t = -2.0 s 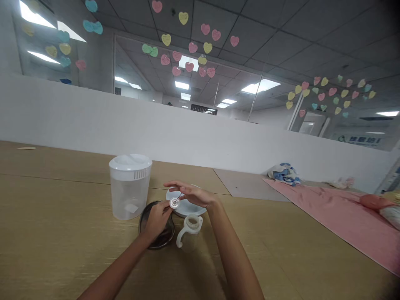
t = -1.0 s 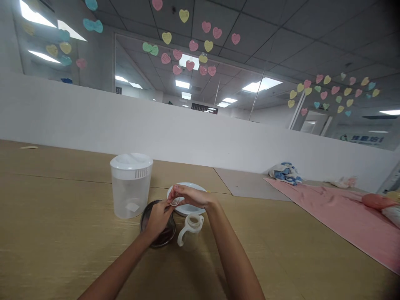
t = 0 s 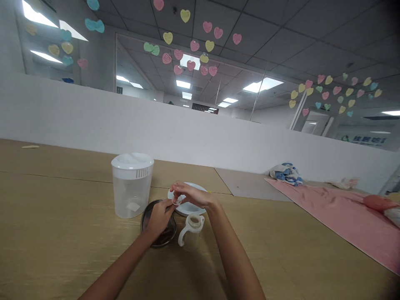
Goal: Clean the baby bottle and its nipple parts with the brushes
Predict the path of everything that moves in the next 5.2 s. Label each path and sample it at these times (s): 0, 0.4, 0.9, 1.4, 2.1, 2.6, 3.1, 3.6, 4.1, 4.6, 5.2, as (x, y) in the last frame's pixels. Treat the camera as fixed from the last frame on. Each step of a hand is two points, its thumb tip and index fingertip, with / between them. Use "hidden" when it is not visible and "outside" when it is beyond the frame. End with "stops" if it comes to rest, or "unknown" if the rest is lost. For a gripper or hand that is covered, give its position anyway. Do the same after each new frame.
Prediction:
thin wire straw brush: hidden (176, 195) hidden hidden hidden hidden hidden hidden hidden hidden (184, 185)
right hand: (172, 187)/(172, 194) (173, 186)/(167, 185) (172, 188)/(166, 188) (171, 193)/(167, 192) (169, 205)/(167, 195) (171, 207)/(168, 197) (173, 213)/(169, 197) (177, 205)/(176, 197) (180, 199)/(179, 199) (177, 185)/(176, 184) (191, 169)/(188, 171)

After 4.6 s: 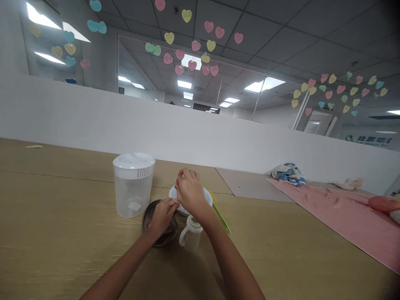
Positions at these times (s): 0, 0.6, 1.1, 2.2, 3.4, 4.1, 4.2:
nipple with white screw collar: hidden hidden (152, 227) (152, 227) (152, 227) (157, 230) (161, 221)
thin wire straw brush: hidden (185, 186) (189, 182) (199, 194) (196, 202) hidden hidden
clear bottle straw with white weight: (177, 201) (181, 201) (182, 200) (181, 204) (188, 199) (187, 190) (193, 204)
left hand: (178, 204)/(179, 211) (181, 202)/(184, 207) (181, 202)/(185, 205) (181, 205)/(183, 212) (164, 212)/(164, 216) (163, 214)/(164, 212) (162, 210)/(164, 207)
right hand: (178, 185)/(177, 185) (192, 169)/(189, 171) (198, 165)/(195, 167) (216, 187)/(217, 188) (195, 200)/(188, 201) (188, 181)/(184, 179) (187, 186)/(183, 186)

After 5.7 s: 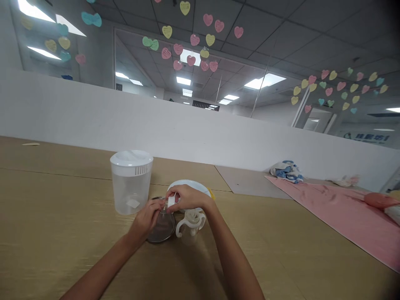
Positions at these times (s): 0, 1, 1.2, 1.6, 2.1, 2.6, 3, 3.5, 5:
nipple with white screw collar: (171, 201) (179, 204) (179, 201) (188, 210) (192, 212) (192, 215) (193, 215) (193, 216) (191, 213)
left hand: (158, 208)/(163, 207) (160, 215)/(164, 212) (160, 211)/(164, 204) (187, 230)/(186, 205) (186, 228)/(185, 208) (187, 229)/(188, 209) (187, 229)/(189, 210) (189, 230)/(191, 212) (172, 211)/(175, 199)
right hand: (166, 214)/(166, 201) (173, 218)/(174, 204) (178, 206)/(177, 200) (186, 218)/(187, 206) (191, 218)/(194, 208) (200, 216)/(189, 208) (194, 213)/(190, 211) (197, 218)/(201, 206) (189, 220)/(199, 204)

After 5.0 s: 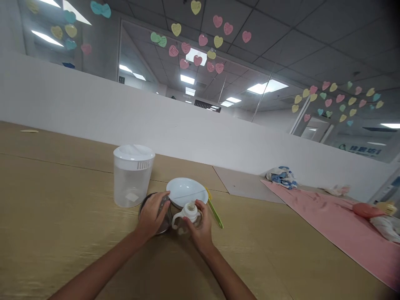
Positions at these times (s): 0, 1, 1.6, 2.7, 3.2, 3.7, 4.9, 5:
baby bottle with white handles: (188, 221) (186, 231) (187, 224) stops
clear bottle cap: (164, 203) (183, 219) (191, 207) (192, 206) (192, 206) (198, 208) (200, 201) (199, 201)
right hand: (186, 217)/(196, 202) (187, 230)/(189, 216) (190, 215)/(193, 204) (189, 214)/(196, 204) (190, 213)/(196, 206) (194, 216)/(201, 201) (202, 200)/(200, 195) (202, 201)/(199, 196)

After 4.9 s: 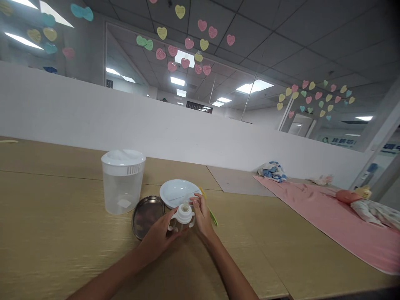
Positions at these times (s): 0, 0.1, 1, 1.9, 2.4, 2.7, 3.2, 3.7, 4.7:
nipple with white screw collar: (184, 212) (184, 212) (185, 210) (185, 207) (195, 199) (210, 192) (214, 190) (207, 193) (197, 194)
clear bottle straw with white weight: hidden hidden hidden hidden hidden (202, 204) (200, 206) (177, 197) (177, 197)
right hand: (196, 200)/(194, 195) (195, 201)/(192, 196) (188, 215)/(187, 199) (186, 213)/(186, 203) (193, 204)/(197, 193) (208, 194)/(207, 191) (216, 190)/(211, 191) (207, 196)/(208, 192) (196, 198)/(197, 194)

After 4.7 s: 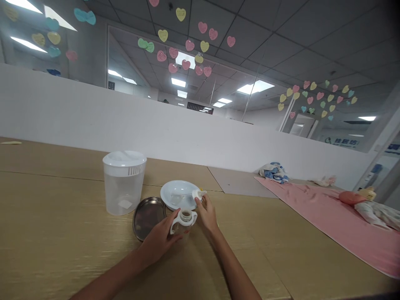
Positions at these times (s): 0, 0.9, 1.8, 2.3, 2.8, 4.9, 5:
translucent pitcher with white lid: (124, 182) (124, 182) (124, 182) (124, 182) (124, 182) (135, 179) (136, 182)
nipple with white screw collar: (198, 195) (201, 199) (203, 198) (204, 198) (198, 203) (183, 200) (183, 200)
left hand: (180, 234)/(181, 209) (180, 234)/(181, 210) (179, 234)/(180, 210) (179, 234)/(180, 210) (179, 234)/(181, 209) (140, 194)/(120, 180) (141, 194)/(128, 180)
right hand: (197, 199)/(197, 195) (197, 202)/(201, 199) (205, 207)/(194, 194) (203, 205)/(197, 192) (197, 202)/(195, 200) (204, 204)/(198, 201) (203, 204)/(198, 201)

